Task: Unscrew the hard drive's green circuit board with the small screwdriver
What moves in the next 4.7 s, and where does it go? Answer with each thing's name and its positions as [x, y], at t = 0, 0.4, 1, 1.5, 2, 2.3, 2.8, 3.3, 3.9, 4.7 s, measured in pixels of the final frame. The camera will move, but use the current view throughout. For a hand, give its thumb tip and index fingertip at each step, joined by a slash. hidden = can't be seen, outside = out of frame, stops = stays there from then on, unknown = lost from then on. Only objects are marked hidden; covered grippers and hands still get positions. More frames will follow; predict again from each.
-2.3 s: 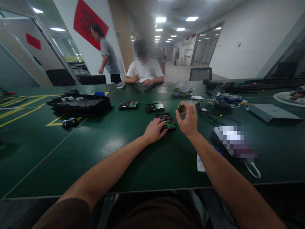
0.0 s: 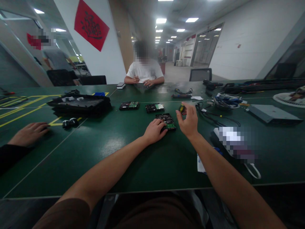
small black and yellow screwdriver: [181, 109] [180, 109] [181, 108] [180, 109] [180, 109] [180, 110] [180, 109] [189, 101] [200, 97] [190, 103]
black hard drive: [166, 122] [166, 122] [166, 122] [166, 122] [166, 122] [166, 122] [166, 120] [169, 112] [170, 112] [136, 115]
green circuit board: [171, 127] [171, 127] [171, 127] [171, 127] [171, 127] [171, 127] [171, 127] [171, 127] [168, 126] [128, 130]
left hand: [167, 130]/[167, 126] [167, 130]/[167, 126] [167, 130]/[167, 126] [167, 130]/[167, 126] [167, 130]/[167, 126] [167, 130]/[167, 126] [167, 130]/[167, 125] [164, 125]/[168, 119] [162, 125]/[177, 122] [133, 132]/[125, 120]
right hand: [178, 112]/[182, 102] [178, 112]/[181, 102] [180, 112]/[182, 101] [179, 112]/[180, 102] [178, 112]/[181, 102] [178, 113]/[180, 102] [177, 113]/[180, 101] [185, 105]/[191, 92] [194, 101]/[206, 86] [186, 107]/[193, 95]

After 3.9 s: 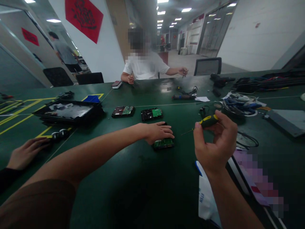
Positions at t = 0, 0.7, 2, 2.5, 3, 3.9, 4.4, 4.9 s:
small black and yellow screwdriver: [205, 123] [190, 126] [166, 143] [166, 142] [166, 142] [185, 161] [193, 159] [193, 136]
black hard drive: [163, 137] [109, 157] hidden hidden [51, 174] [51, 174] [51, 174] [92, 165]
green circuit board: [164, 142] [117, 149] hidden hidden [72, 148] [164, 146] [171, 147] [187, 138]
left hand: [157, 142]/[175, 140] [121, 154]/[113, 135] unknown
right hand: [196, 127]/[217, 110] [186, 130]/[195, 115] [164, 140]/[168, 131] [165, 140]/[168, 131] [165, 140]/[168, 131] [167, 143]/[167, 142] [174, 143]/[176, 147] [187, 136]/[189, 138]

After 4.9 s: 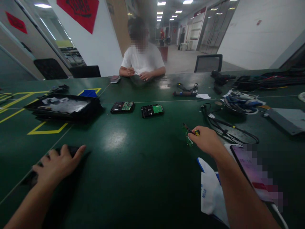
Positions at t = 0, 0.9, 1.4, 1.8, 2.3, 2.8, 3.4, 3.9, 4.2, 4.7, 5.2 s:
small black and yellow screwdriver: [196, 133] [196, 130] [197, 162] [196, 164] [192, 162] [191, 161] [193, 162] [187, 154] [188, 151] [191, 151] [181, 151]
black hard drive: [93, 163] [163, 149] [158, 164] [155, 160] [150, 172] [147, 180] [146, 190] [152, 172] [150, 166] [153, 159] [151, 155]
green circuit board: [189, 135] [190, 138] [169, 192] [160, 193] [156, 226] outside outside [158, 193] [163, 181] [169, 169] [145, 181]
right hand: [190, 133]/[192, 135] [193, 131]/[194, 130] [176, 138]/[181, 144] [170, 144]/[177, 150] [171, 145]/[178, 147] [172, 147]/[176, 148] [174, 142]/[178, 141] [174, 139]/[177, 134] [177, 137]/[179, 131] [183, 133]/[183, 128] [167, 138]/[168, 130]

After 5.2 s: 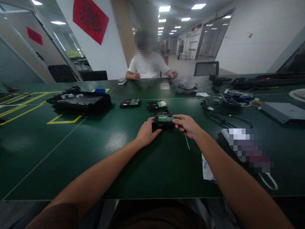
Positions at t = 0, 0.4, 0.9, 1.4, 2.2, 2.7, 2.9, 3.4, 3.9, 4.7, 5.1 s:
small black and yellow screwdriver: [185, 132] [182, 133] [188, 129] [200, 129] [197, 101] hidden hidden hidden [187, 118] [190, 121] [190, 121]
black hard drive: [163, 120] [163, 119] [164, 119] [165, 118] [165, 121] [165, 122] [165, 121] [166, 121] [165, 122] [169, 125] [168, 125]
green circuit board: [165, 118] [163, 122] [171, 126] [171, 126] [171, 126] [171, 126] [171, 126] [171, 126] [175, 125] [177, 128] [176, 128]
left hand: [160, 130]/[155, 117] [159, 129]/[158, 121] [160, 129]/[160, 122] [171, 129]/[169, 123] [167, 131]/[168, 127] [168, 131]/[168, 128] [168, 131]/[168, 127] [168, 131]/[168, 128] [174, 131]/[171, 128] [168, 141]/[182, 123] [168, 138]/[181, 120]
right hand: [173, 120]/[173, 116] [170, 122]/[170, 116] [179, 118]/[179, 115] [187, 121]/[188, 119] [191, 101]/[189, 95] [181, 135]/[182, 135] [183, 134]/[184, 134] [187, 111]/[186, 109] [185, 116]/[185, 115] [187, 122]/[187, 122] [186, 123]/[186, 123]

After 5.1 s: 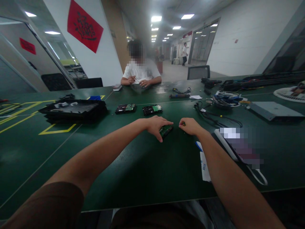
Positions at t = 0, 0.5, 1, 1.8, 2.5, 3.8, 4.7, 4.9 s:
small black and yellow screwdriver: [183, 123] [183, 124] [179, 122] [175, 125] stops
left hand: [162, 141]/[174, 123] [163, 140]/[169, 124] [168, 133]/[166, 125] [163, 145]/[168, 127] [164, 142]/[168, 127] stops
right hand: [180, 126]/[180, 126] [180, 125]/[180, 125] [176, 123]/[176, 123] [171, 129]/[171, 129] stops

